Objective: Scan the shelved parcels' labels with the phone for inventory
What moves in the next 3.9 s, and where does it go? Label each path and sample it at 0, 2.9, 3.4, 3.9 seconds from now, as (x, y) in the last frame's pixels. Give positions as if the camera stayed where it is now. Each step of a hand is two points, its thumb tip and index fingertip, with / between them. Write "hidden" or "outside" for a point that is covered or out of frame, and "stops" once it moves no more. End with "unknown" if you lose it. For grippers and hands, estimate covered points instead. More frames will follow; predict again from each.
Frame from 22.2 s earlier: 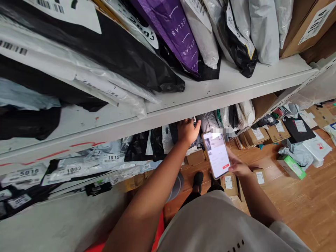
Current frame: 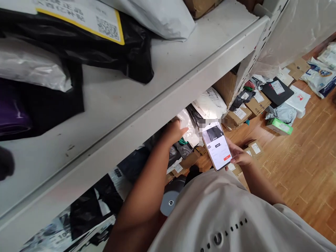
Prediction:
smartphone: (217, 146) (193, 130) stops
right hand: (231, 164)/(216, 136) (196, 151)/(190, 115) (198, 153)/(189, 117) (198, 154)/(189, 118)

